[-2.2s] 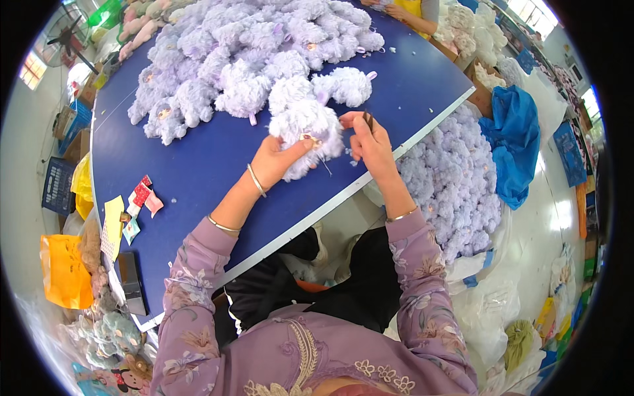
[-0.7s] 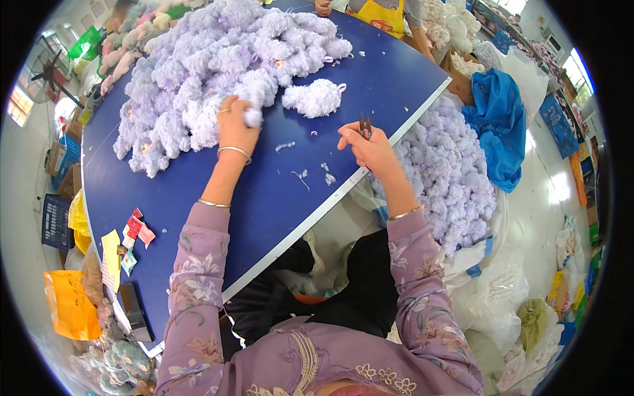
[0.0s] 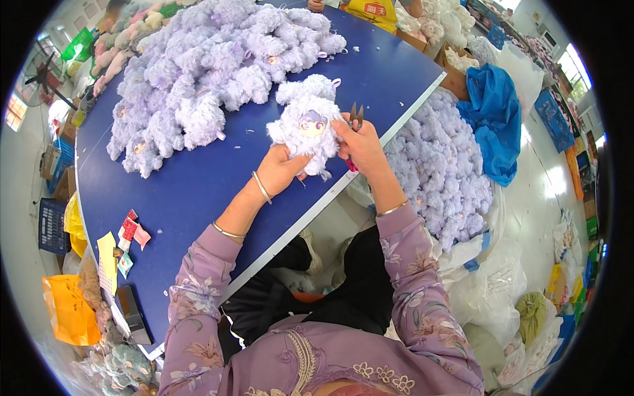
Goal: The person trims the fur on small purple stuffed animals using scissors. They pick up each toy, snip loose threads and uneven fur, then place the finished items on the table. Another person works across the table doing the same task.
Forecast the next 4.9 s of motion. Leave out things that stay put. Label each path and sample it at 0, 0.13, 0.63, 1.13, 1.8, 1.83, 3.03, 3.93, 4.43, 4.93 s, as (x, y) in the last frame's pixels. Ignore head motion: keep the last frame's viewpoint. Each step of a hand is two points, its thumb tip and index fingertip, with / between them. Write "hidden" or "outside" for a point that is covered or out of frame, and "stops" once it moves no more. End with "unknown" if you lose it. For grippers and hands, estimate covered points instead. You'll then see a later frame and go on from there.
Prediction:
thread snips with pink cord: (356, 119) (360, 117) (358, 115) (349, 124) (348, 119) (348, 119) (356, 117) (343, 123) (322, 136) (331, 132)
purple plush doll: (307, 89) (307, 89) (315, 92) (322, 125) (324, 147) (326, 149) (315, 124) hidden hidden hidden
purple plush doll: (201, 119) (201, 119) (201, 119) (201, 119) (201, 119) (201, 119) (201, 119) (228, 115) (285, 138) (317, 103)
left hand: (310, 158)/(314, 159) (312, 155)/(317, 159) (305, 109)/(303, 83) (319, 149)/(309, 123) (330, 176)/(326, 185) (329, 176)/(327, 184) (323, 158)/(317, 155) (238, 117)/(228, 101) (277, 117)/(286, 113) (252, 102)/(261, 110)
right hand: (333, 122)/(330, 123) (345, 115)/(340, 116) (340, 116)/(340, 118) (329, 126)/(338, 116) (337, 125)/(328, 133) (338, 122)/(328, 131) (331, 123)/(331, 127) (322, 126)/(320, 121) (302, 154)/(303, 142) (341, 130)/(340, 117)

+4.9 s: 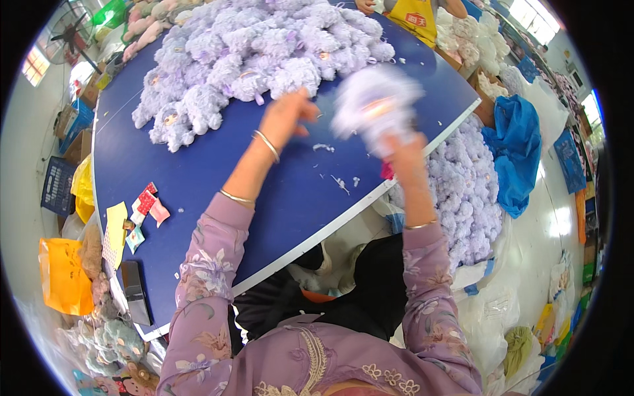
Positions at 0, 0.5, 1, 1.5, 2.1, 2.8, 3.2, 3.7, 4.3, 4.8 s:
thread snips with pink cord: (374, 139) (381, 136) (369, 139) (357, 147) (433, 124) (363, 139) (364, 143) (355, 145) (442, 131) (388, 135)
purple plush doll: (203, 107) (247, 119) (340, 133) (334, 127) (519, 152) hidden hidden hidden hidden hidden
purple plush doll: (172, 126) (172, 126) (172, 126) (172, 126) (171, 123) (326, 141) (336, 125) (333, 139) (487, 96) hidden
purple plush doll: (294, 76) (294, 76) (294, 76) (294, 76) (294, 76) (294, 76) (294, 76) (294, 76) (301, 77) (313, 102)
left hand: (300, 94)/(306, 104) (254, 121)/(242, 95) (339, 130)/(339, 114) (334, 123)/(335, 114) (182, 86)/(167, 81) (319, 146)/(298, 109) (313, 122)/(309, 113) (327, 128)/(327, 116) (305, 81)/(295, 65) (308, 111)/(316, 106)
right hand: (386, 139)/(385, 125) (361, 137)/(359, 134) (344, 146)/(350, 126) (333, 155)/(338, 158) (427, 118)/(416, 115) (350, 138)/(346, 143) (341, 148)/(349, 146) (338, 167)/(336, 159) (436, 120)/(414, 108) (368, 136)/(367, 132)

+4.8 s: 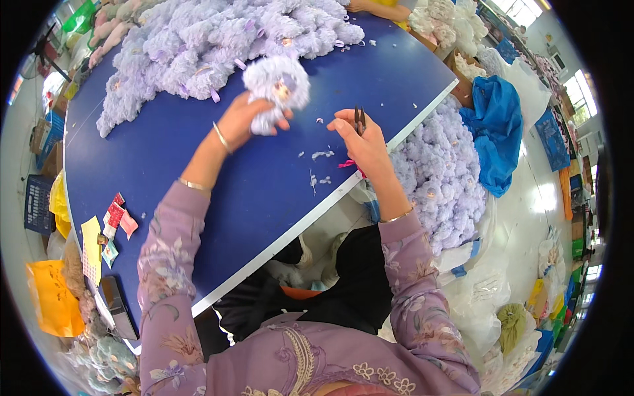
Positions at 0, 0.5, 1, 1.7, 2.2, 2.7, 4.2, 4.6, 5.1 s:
thread snips with pink cord: (360, 122) (352, 117) (436, 119) (345, 117) (330, 128) (341, 127) hidden (335, 136) (314, 161)
purple plush doll: (275, 91) (317, 135) (452, 79) hidden hidden hidden hidden hidden hidden
purple plush doll: hidden hidden hidden (216, 107) (216, 107) (216, 107) (296, 118) (288, 114) (279, 119)
left hand: (271, 102)/(281, 95) (316, 159)/(325, 162) (295, 122)/(300, 105) (256, 149)/(266, 129) (278, 137)/(257, 106) (273, 127)/(280, 108) (286, 116)/(291, 113) (278, 110)/(287, 101) (298, 128)/(302, 119)
right hand: (338, 123)/(337, 120) (329, 125)/(325, 117) (440, 107)/(402, 87) (328, 119)/(323, 123) (313, 133)/(314, 125) (315, 134)/(316, 135) (310, 151)/(309, 137) (317, 134)/(318, 142) (297, 161)/(307, 163)

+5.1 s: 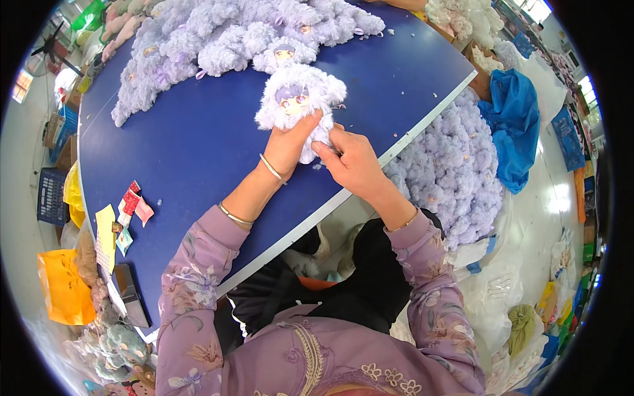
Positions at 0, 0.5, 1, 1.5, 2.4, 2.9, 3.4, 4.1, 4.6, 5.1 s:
thread snips with pink cord: (335, 148) (374, 118) (458, 110) (355, 111) (383, 111) (377, 110) (351, 117) (388, 113) (406, 103) hidden
purple plush doll: (299, 105) (335, 136) (525, 103) hidden hidden hidden hidden hidden hidden hidden
purple plush doll: (283, 56) (283, 56) (284, 61) (329, 94) (330, 95) hidden hidden hidden hidden hidden
purple plush doll: hidden hidden hidden hidden hidden (224, 60) (306, 97) (339, 128) (351, 127) (527, 137)
purple plush doll: hidden hidden hidden hidden hidden (263, 47) (332, 73) (332, 73) (332, 73) (334, 87)
left hand: (319, 115)/(322, 106) (347, 166)/(351, 160) (305, 90)/(296, 72) (326, 123)/(319, 114) (290, 87)/(283, 78) (241, 77)/(236, 56) (297, 92)/(296, 78) (331, 126)/(340, 114) (324, 117)/(341, 118) (312, 88)/(306, 69)
right hand: (317, 148)/(327, 150) (345, 138)/(347, 112) (472, 104)/(439, 78) (340, 110)/(342, 116) (371, 105)/(364, 111) (359, 108)/(354, 106) (331, 119)/(328, 119) (364, 114)/(364, 115) (389, 101)/(385, 107) (377, 114)/(375, 110)

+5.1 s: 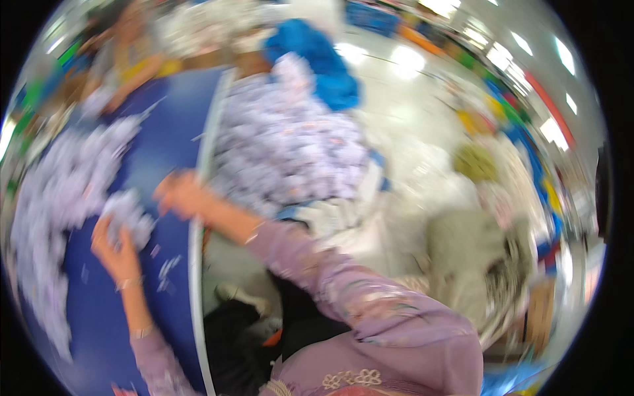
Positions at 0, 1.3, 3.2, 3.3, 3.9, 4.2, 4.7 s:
thread snips with pink cord: hidden hidden (195, 208) (195, 211) (176, 219) (182, 207) (162, 193)
purple plush doll: (129, 218) (150, 228) hidden hidden hidden hidden hidden
purple plush doll: hidden hidden hidden hidden (139, 208) (155, 199) (151, 202)
purple plush doll: hidden hidden hidden hidden (130, 263) (152, 254) (148, 240)
purple plush doll: hidden hidden hidden hidden (102, 217) (117, 224) (117, 224)
left hand: (122, 231)/(108, 221) (154, 256)/(155, 238) (34, 308)/(32, 304) (36, 303)/(34, 300) (86, 218)/(78, 207) (74, 224)/(69, 221) (159, 253)/(134, 236)
right hand: (169, 203)/(167, 201) (156, 233)/(160, 204) (183, 213)/(186, 219) (183, 214)/(186, 220) (164, 222)/(167, 221) (170, 215)/(174, 204) (165, 213)/(161, 184)

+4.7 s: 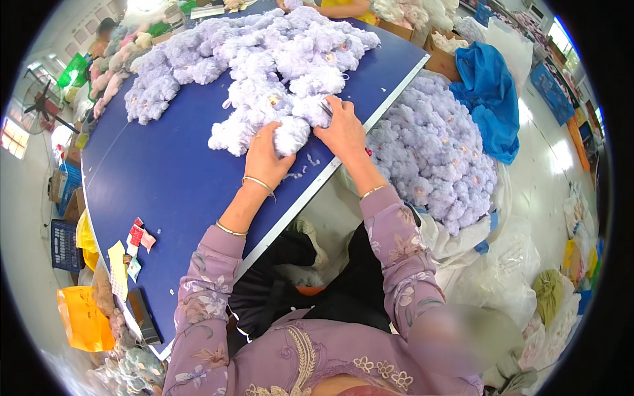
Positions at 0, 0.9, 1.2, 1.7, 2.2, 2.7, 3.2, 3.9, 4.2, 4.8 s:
thread snips with pink cord: (327, 109) (392, 111) (333, 122) (336, 120) (339, 118) (411, 109) (417, 113) (365, 111) (328, 131) (332, 125)
purple plush doll: (313, 109) (471, 67) hidden hidden hidden hidden hidden hidden hidden hidden
purple plush doll: (288, 136) (287, 135) (302, 143) (308, 142) (307, 141) (419, 62) hidden hidden hidden hidden
purple plush doll: (234, 133) (234, 133) (234, 133) (234, 133) (234, 133) (234, 133) (234, 133) (238, 128) (265, 142) (287, 149)
left hand: (289, 152)/(278, 124) (293, 152)/(293, 133) (308, 162)/(312, 154) (309, 170)/(313, 179) (300, 157)/(308, 176) (303, 159)/(311, 184) (311, 196)/(322, 167) (242, 140)/(230, 117) (264, 148)/(270, 132) (290, 168)/(301, 153)
right hand: (318, 126)/(330, 102) (405, 93)/(370, 87) (310, 129)/(312, 119) (321, 120)/(319, 137) (326, 118)/(325, 132) (426, 92)/(403, 82) (414, 99)/(399, 97) (354, 107)/(342, 113) (311, 133)/(309, 136) (309, 132)/(312, 126)

